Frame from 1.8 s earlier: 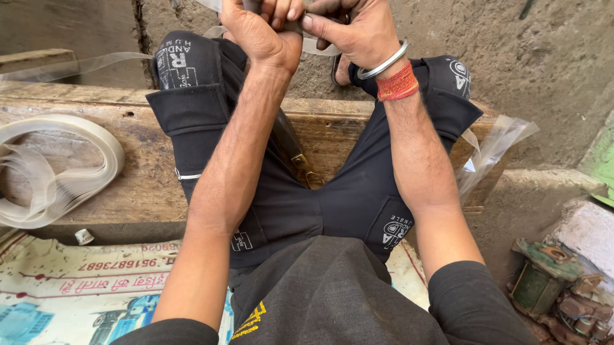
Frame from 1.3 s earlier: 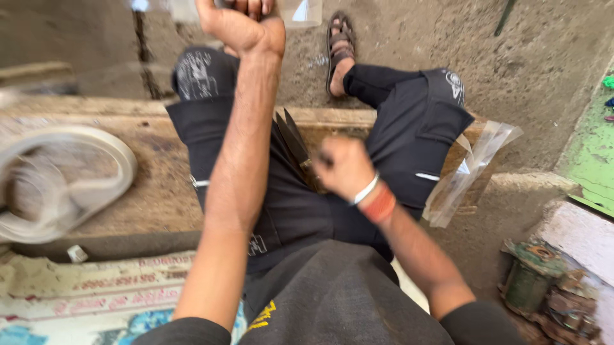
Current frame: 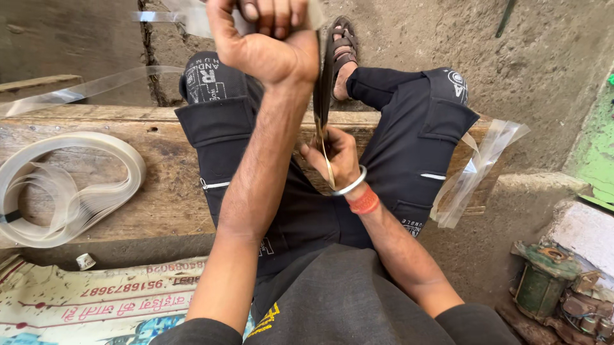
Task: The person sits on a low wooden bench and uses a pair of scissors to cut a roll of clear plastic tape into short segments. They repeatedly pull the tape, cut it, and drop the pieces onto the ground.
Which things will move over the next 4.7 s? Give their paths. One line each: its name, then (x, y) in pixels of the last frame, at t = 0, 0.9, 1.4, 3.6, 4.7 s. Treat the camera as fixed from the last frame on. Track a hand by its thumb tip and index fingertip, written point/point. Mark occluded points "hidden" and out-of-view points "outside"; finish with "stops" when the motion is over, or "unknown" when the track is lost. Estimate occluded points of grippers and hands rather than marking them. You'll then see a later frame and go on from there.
large brass-handled scissors: (321, 120) (334, 106) (332, 107) (320, 144) (290, 163)
long clear plastic tape strip: (206, 17) (236, 24) (232, 27) (164, 65) (164, 65)
left hand: outside/(247, 21) (262, 4)/(280, 33) (263, 6)/(281, 35) outside (390, 81)/(385, 90)
right hand: (305, 150)/(314, 151) (314, 130)/(316, 125) (310, 130)/(312, 126) (319, 171)/(329, 160) (512, 149)/(509, 147)

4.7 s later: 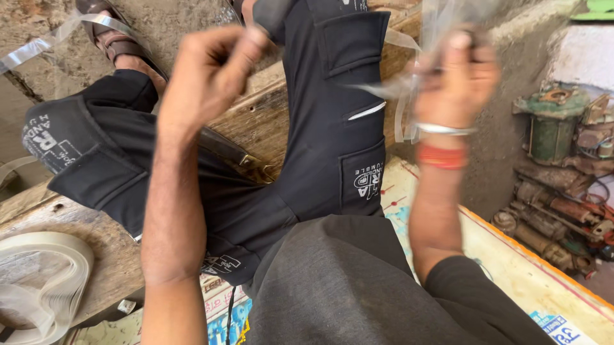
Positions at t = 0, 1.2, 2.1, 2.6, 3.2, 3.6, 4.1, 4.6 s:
long clear plastic tape strip: (38, 46) (72, 20) outside outside (184, 77) (187, 69) (206, 70) (213, 70)
short clear plastic guide strip: (422, 77) (226, 56) outside (287, 59) (231, 90) (227, 67) (235, 47) (233, 47)
cut clear plastic strip: (441, 38) (421, 70) stops
left hand: (260, 43)/(266, 51) (139, 5)/outside outside outside (160, 35)/(192, 2) (183, 55)/(196, 25) (219, 58)/(243, 58) (228, 58)/(246, 43)
right hand: (448, 46)/(445, 45) (234, 72)/(241, 51) outside (286, 18)/(276, 23) (221, 61)/(216, 66) (214, 73)/(218, 70) (244, 42)/(235, 34) (238, 42)/(232, 33)

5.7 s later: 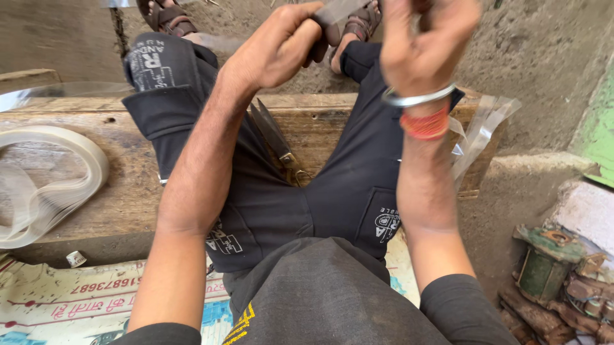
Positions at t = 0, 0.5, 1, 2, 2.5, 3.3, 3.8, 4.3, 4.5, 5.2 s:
large brass-handled scissors: (283, 153) (283, 153) (283, 153) (283, 153) (283, 153) (291, 144) (290, 133) (289, 125) (283, 109) (288, 88)
long clear plastic tape strip: (331, 14) (328, 2) (240, 8) (270, 13) (226, 1) outside outside outside outside (218, 18)
short clear plastic guide strip: (345, 10) outside (307, 1) (265, 6) outside outside outside outside outside (280, 4)
left hand: (316, 25)/(329, 39) (314, 17)/(324, 42) outside outside/(222, 2) outside outside outside outside outside outside/(206, 10)

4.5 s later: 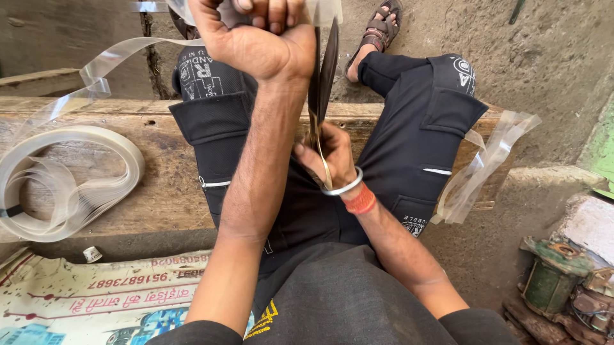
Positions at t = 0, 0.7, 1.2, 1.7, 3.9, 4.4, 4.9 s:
large brass-handled scissors: (318, 120) (327, 102) (328, 104) (328, 105) (302, 156) (308, 168) (308, 168)
long clear plastic tape strip: (254, 11) (254, 29) (254, 32) (255, 34) (123, 87) hidden hidden
short clear plastic guide strip: (321, 11) (333, 25) (335, 28) (336, 29) hidden (427, 111) (499, 159)
left hand: outside/(241, 14) outside/(264, 28) outside/(266, 30) (224, 3)/(269, 30) unknown
right hand: (297, 149)/(305, 145) (302, 129)/(302, 117) (302, 129)/(301, 115) (301, 130)/(302, 115) (318, 178)/(319, 179) (467, 110)/(459, 99) (480, 168)/(495, 169)

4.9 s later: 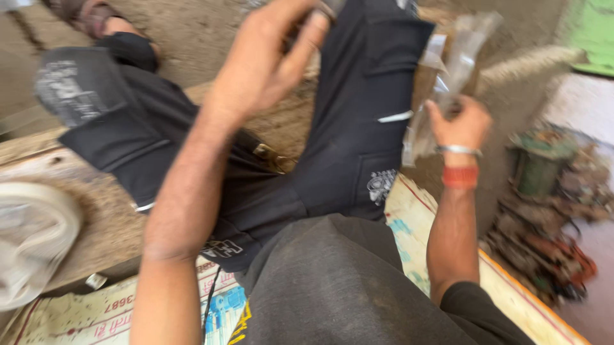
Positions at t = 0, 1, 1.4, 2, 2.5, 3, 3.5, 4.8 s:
long clear plastic tape strip: hidden outside outside outside outside (17, 31) (48, 64) (214, 148)
short clear plastic guide strip: (453, 86) outside outside outside outside (513, 13) hidden (245, 100)
cut clear plastic strip: hidden hidden hidden outside outside (517, 79) hidden (448, 102)
left hand: (320, 26)/(319, 22) (24, 66)/(0, 68) (66, 7)/outside outside outside (188, 7)/(181, 2) (93, 57)/(93, 74) (224, 92)/(235, 61)
right hand: (435, 101)/(451, 97) outside outside outside outside outside outside (217, 114)/(211, 117)

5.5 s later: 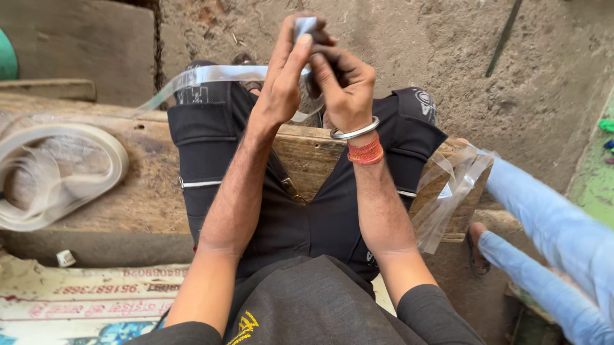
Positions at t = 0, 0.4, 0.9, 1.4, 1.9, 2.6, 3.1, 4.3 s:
long clear plastic tape strip: (273, 73) (261, 69) (248, 82) (251, 93) (250, 95) (250, 91) (216, 104) (203, 154)
short clear plastic guide strip: (312, 91) (308, 90) (305, 104) hidden hidden hidden (233, 118) (210, 125)
right hand: (317, 60)/(311, 55) (310, 54)/(316, 49) (310, 66)/(306, 60) (318, 73)/(318, 63) (319, 74)/(320, 67) (315, 75)/(314, 71) (257, 59)/(245, 43) (233, 153)/(226, 143)

